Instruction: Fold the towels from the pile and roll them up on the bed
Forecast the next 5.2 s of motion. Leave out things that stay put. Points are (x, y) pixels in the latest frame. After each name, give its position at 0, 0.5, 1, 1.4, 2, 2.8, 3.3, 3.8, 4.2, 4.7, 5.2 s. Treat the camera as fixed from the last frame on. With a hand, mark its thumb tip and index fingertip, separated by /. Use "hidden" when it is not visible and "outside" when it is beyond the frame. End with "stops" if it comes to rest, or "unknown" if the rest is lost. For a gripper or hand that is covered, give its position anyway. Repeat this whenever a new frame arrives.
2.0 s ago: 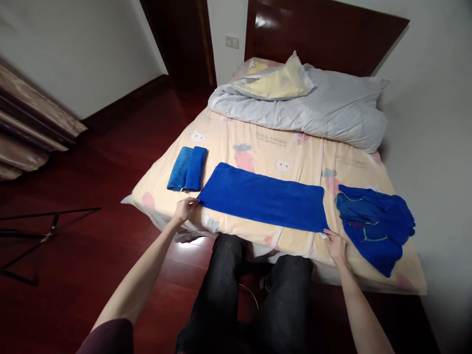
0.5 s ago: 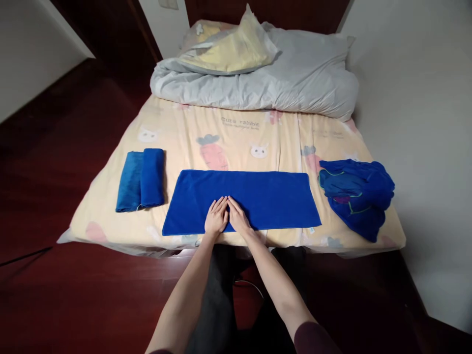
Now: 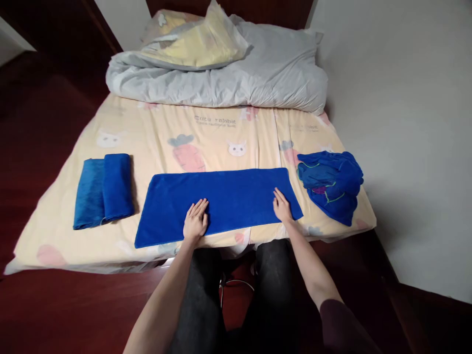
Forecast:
blue towel: (221, 204) (229, 200) (234, 201) (237, 200) (239, 200) (221, 201) (221, 201) (223, 200) (227, 202) stops
left hand: (205, 213)/(210, 201) (203, 213)/(208, 200) (169, 207)/(166, 195) (217, 196)/(216, 184) (168, 183)/(157, 176) (187, 213)/(187, 200) (187, 213)/(186, 199) (186, 212)/(186, 199) (196, 231)/(188, 217) (207, 270)/(200, 252) (239, 248)/(240, 242)
right hand: (275, 198)/(272, 191) (287, 198)/(286, 191) (287, 199)/(285, 191) (287, 199)/(285, 191) (287, 200)/(285, 191) (239, 195)/(239, 183) (277, 177)/(281, 168) (289, 207)/(292, 196) (290, 210)/(293, 200) (275, 266)/(271, 251) (272, 281)/(263, 272)

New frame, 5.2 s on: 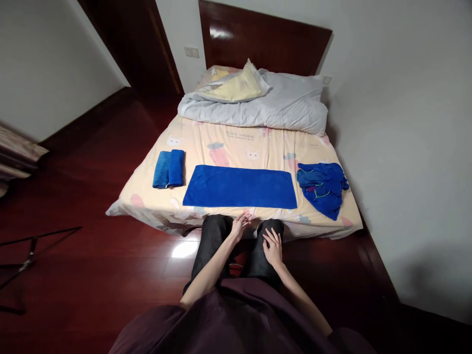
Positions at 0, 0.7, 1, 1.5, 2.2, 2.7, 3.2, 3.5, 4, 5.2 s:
blue towel: (240, 187) (239, 186) (239, 187) (240, 189) (241, 188) (241, 189) (241, 186) (245, 183) (243, 178) (241, 197)
left hand: (246, 215)/(247, 213) (246, 205)/(247, 201) (245, 205)/(247, 201) (245, 206)/(247, 201) (243, 207)/(246, 203) (242, 208)/(245, 204) (238, 212)/(240, 210) (227, 197)/(228, 198) (202, 155)/(201, 160) (213, 158)/(208, 161)
right hand: (265, 241)/(260, 236) (263, 207)/(258, 205) (250, 175)/(249, 173) (245, 170)/(244, 170) (246, 164)/(245, 163) (243, 167)/(245, 164) (248, 159)/(247, 158) (254, 149)/(256, 151) (277, 155)/(279, 149) (279, 172)/(282, 169)

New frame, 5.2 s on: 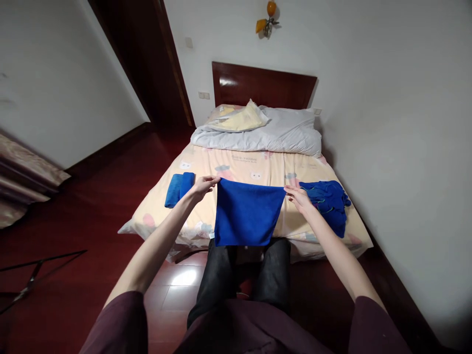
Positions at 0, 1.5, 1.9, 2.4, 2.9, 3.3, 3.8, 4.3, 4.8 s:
left hand: (224, 178)/(219, 181) (224, 225)/(219, 230) (224, 229)/(217, 233) unknown
right hand: (282, 188)/(284, 186) (265, 228)/(273, 228) (264, 232)/(273, 230) (262, 214)/(271, 214) (260, 194)/(267, 194) (261, 189)/(267, 191) (260, 190)/(260, 188) (249, 204)/(249, 196) (249, 221)/(252, 212)

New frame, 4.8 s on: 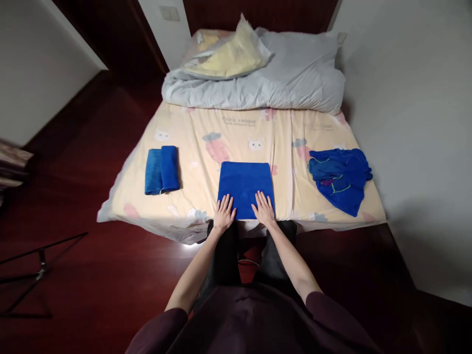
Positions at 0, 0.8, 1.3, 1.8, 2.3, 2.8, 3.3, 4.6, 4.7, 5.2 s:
left hand: (237, 208)/(235, 196) (219, 225)/(216, 214) (219, 221)/(218, 213) (219, 224)/(221, 215) (217, 222)/(223, 213) (216, 219)/(221, 212) (217, 213)/(219, 214) (218, 216)/(218, 218) (218, 215)/(218, 218) (220, 217)/(225, 211)
right hand: (251, 205)/(253, 193) (277, 220)/(273, 214) (275, 222)/(270, 213) (275, 222)/(269, 215) (277, 220)/(269, 214) (276, 217)/(268, 213) (275, 209)/(274, 213) stops

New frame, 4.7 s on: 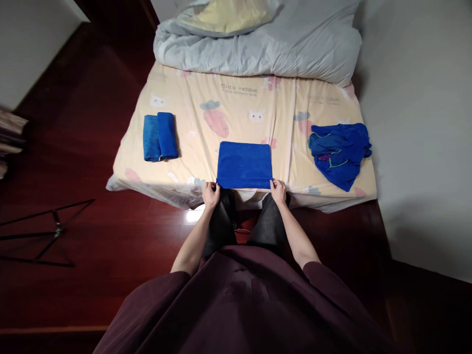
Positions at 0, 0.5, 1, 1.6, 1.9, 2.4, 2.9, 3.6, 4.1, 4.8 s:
left hand: (217, 184)/(217, 187) (219, 186)/(224, 180) (227, 188)/(223, 178) (219, 188)/(223, 178) (218, 187)/(223, 178) (217, 185)/(221, 178) (216, 180)/(217, 177) (217, 181)/(217, 177) (217, 181)/(217, 176) (219, 182)/(221, 178)

